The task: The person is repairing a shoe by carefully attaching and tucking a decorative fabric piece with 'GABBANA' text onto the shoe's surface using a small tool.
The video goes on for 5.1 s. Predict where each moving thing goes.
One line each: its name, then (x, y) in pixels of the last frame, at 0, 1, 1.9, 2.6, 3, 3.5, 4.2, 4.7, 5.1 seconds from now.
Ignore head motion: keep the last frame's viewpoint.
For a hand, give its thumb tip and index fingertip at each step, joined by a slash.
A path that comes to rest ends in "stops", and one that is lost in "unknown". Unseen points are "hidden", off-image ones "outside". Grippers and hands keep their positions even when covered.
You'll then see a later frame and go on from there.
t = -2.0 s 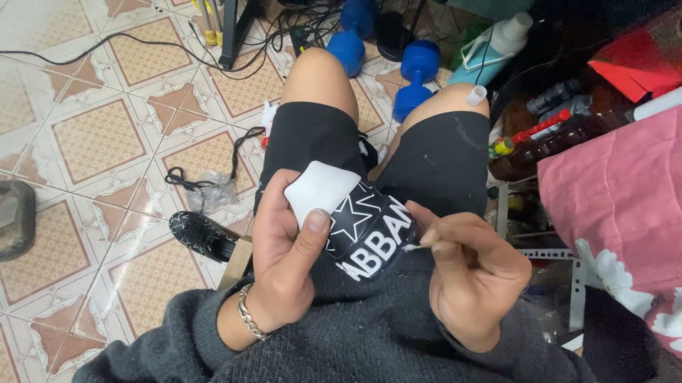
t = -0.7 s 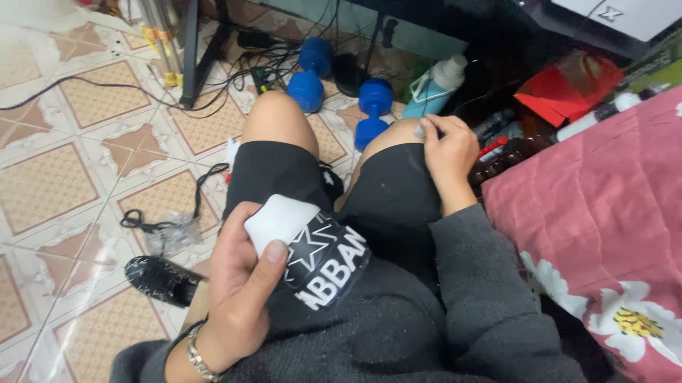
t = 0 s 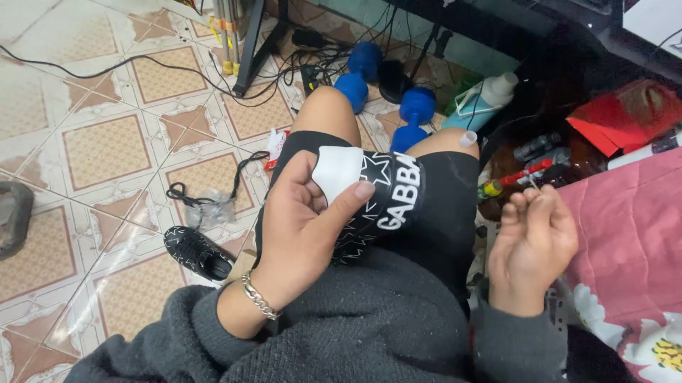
black star-patterned GABBANA shoe: (364, 204) (351, 186) (341, 259) (349, 262) stops
small white-tipped swab tool: (534, 184) (434, 189) (432, 240) (423, 230) (419, 231) (424, 226) (420, 233) (423, 229) (417, 237)
left hand: (360, 191)/(348, 173) (363, 166)/(331, 176) (363, 194)/(345, 228) (369, 204)/(350, 234) (371, 205)/(346, 235) (372, 205)/(345, 236) stops
right hand: (544, 196)/(541, 188) (444, 187)/(441, 182) (437, 238)/(448, 239) (433, 231)/(438, 231) (430, 232)/(434, 233) (433, 226)/(436, 229) (433, 231)/(435, 233) stops

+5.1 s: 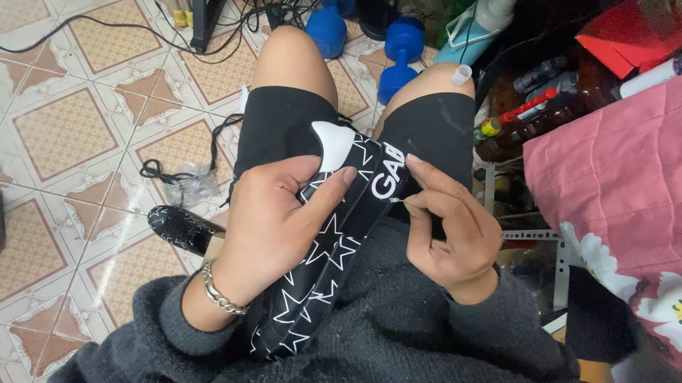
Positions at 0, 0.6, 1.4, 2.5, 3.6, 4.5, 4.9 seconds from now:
small white-tipped swab tool: (400, 200) (394, 202) (396, 203) (406, 196) (414, 190) stops
right hand: (415, 193)/(417, 198) (413, 196)/(413, 203) (415, 197)/(412, 207) (419, 190)/(419, 197) (423, 187)/(430, 186) (423, 191)/(429, 194) (422, 192)/(429, 197)

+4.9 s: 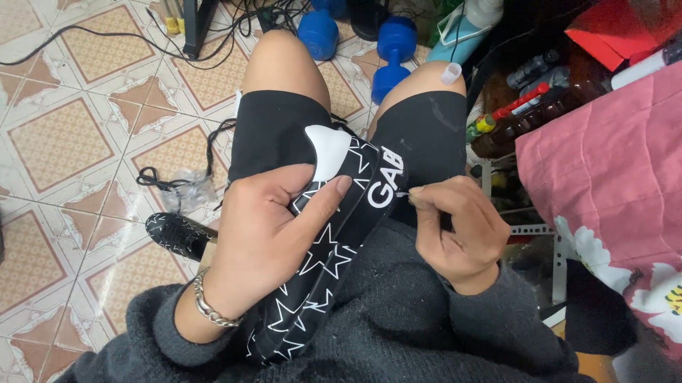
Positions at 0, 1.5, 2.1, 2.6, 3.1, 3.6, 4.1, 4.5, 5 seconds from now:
black star-patterned GABBANA shoe: (322, 249) (324, 248) (324, 248) (326, 248) (317, 221) (304, 160) (319, 177) (335, 221) (332, 251)
small white-tipped swab tool: (404, 194) (395, 204) (394, 205) (398, 201) (457, 184) (434, 180) (430, 181) (436, 196) (415, 243)
left hand: (337, 186)/(308, 226) (343, 188)/(304, 229) (344, 188)/(303, 229) (344, 188)/(305, 229) (321, 170)/(302, 208) (285, 175)/(288, 174) (306, 203)/(302, 162) (306, 205)/(313, 217) (327, 247)/(317, 245)
right hand: (413, 191)/(419, 196) (413, 205)/(405, 207) (414, 205)/(403, 206) (417, 203)/(405, 204) (462, 187)/(472, 182) (440, 187)/(447, 181) (439, 189)/(445, 182) (460, 203)/(464, 194) (447, 255)/(442, 237)

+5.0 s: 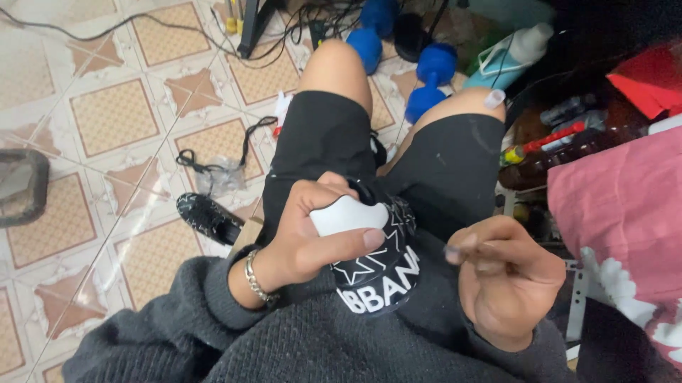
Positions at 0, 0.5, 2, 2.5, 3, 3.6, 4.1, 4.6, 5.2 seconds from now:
small white-tipped swab tool: (454, 251) (414, 281) (414, 282) (413, 281) (411, 280) (416, 273) (417, 273) (414, 276) (414, 282)
left hand: (366, 242)/(358, 238) (375, 235)/(368, 228) (382, 236)/(377, 225) stops
right hand: (485, 268)/(482, 249) (439, 274)/(446, 275) (424, 278)/(433, 280) (425, 273)/(436, 281) (415, 272)/(433, 276) (417, 268)/(433, 277) (417, 269)/(431, 279) (418, 278)/(425, 282) (419, 287)/(426, 286)

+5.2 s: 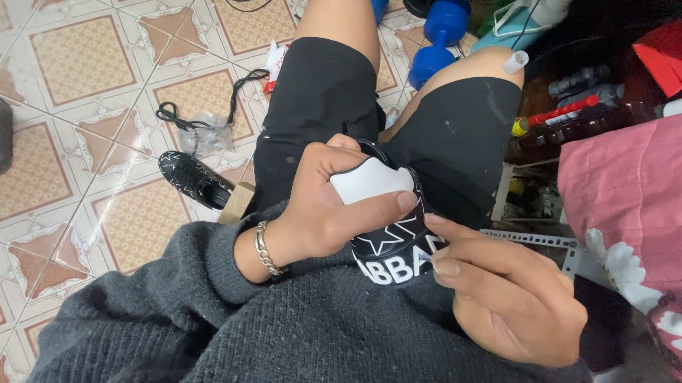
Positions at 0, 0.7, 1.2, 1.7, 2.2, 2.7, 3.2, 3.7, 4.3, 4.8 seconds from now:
black star-patterned GABBANA shoe: (387, 219) (388, 215) (363, 199) (339, 194) (338, 207) (341, 142) (351, 157) (361, 170) (444, 176) (427, 160)
small white-tipped swab tool: (433, 263) (492, 249) (496, 219) (436, 225) (377, 244) (504, 189) (466, 124) (458, 117) (523, 205) (480, 183)
left hand: (401, 208)/(395, 198) (397, 202)/(383, 202) (354, 179)/(359, 172) (309, 192)/(320, 180) (317, 207)/(311, 200) (363, 226)/(345, 197) (365, 227)/(376, 214) (393, 222)/(391, 139) (481, 216)/(397, 154) (434, 208)/(426, 93)
right hand: (437, 268)/(446, 267) (522, 247)/(533, 243) (540, 225)/(528, 210) (461, 221)/(460, 213) (393, 240)/(402, 231) (525, 189)/(517, 181) (487, 133)/(469, 126) (486, 130)/(474, 131) (523, 213)/(553, 220) (492, 175)/(495, 184)

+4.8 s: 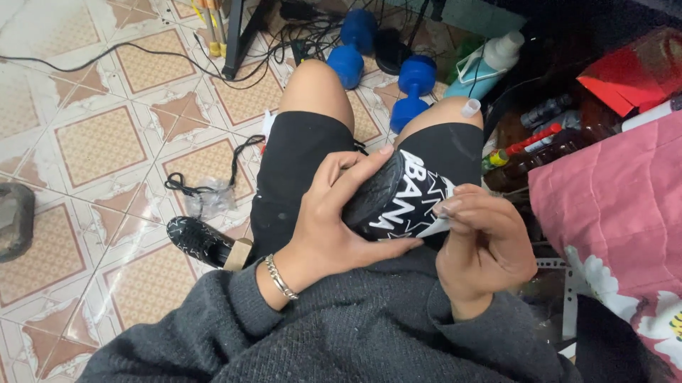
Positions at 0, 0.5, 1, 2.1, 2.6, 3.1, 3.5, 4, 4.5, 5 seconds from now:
small white-tipped swab tool: (443, 216) (412, 219) (415, 219) (417, 218) (413, 221) (419, 218) (413, 218) (416, 218) (422, 217) (511, 202)
left hand: (410, 241)/(387, 148) (409, 230)/(381, 144) (410, 230)/(382, 146) (412, 227)/(383, 148) (412, 228)/(385, 147) (413, 230)/(384, 149) (413, 228)/(385, 146) (415, 226)/(385, 146) (414, 225)/(385, 143) (408, 216)/(402, 123)
right hand: (452, 208)/(456, 216) (413, 211)/(425, 219) (422, 207)/(426, 218) (427, 203)/(428, 216) (424, 206)/(426, 217) (429, 204)/(430, 217) (423, 203)/(426, 216) (426, 204)/(430, 215) (434, 205)/(434, 215) (519, 205)/(519, 203)

